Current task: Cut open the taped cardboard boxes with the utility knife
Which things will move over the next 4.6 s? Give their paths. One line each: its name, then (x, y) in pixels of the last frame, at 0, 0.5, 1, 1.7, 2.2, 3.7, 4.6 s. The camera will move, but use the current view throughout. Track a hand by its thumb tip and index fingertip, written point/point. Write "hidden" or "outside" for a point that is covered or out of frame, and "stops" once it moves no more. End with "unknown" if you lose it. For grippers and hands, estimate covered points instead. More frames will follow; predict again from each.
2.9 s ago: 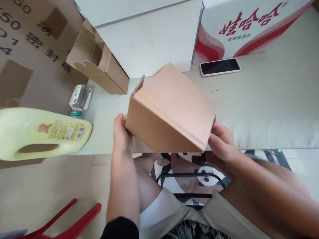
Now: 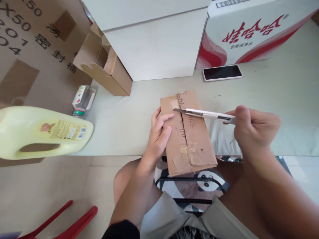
white utility knife: (209, 115) (220, 116) (208, 116) (197, 132) (198, 131) (203, 135) (204, 135)
right hand: (235, 107)/(224, 122) (224, 116)/(237, 116) (210, 126)/(201, 118) (196, 138)/(194, 139) (195, 137)/(189, 126) (199, 141)/(194, 134) (201, 141)/(195, 136)

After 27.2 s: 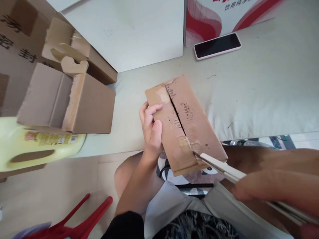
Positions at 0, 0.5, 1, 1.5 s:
small taped cardboard box: (183, 125) (184, 127) (162, 119) (163, 116)
white utility knife: hidden hidden (249, 97) (200, 100)
left hand: (156, 121)/(160, 108) (156, 121)/(159, 108) (135, 109)/(134, 104) (139, 114)/(139, 112)

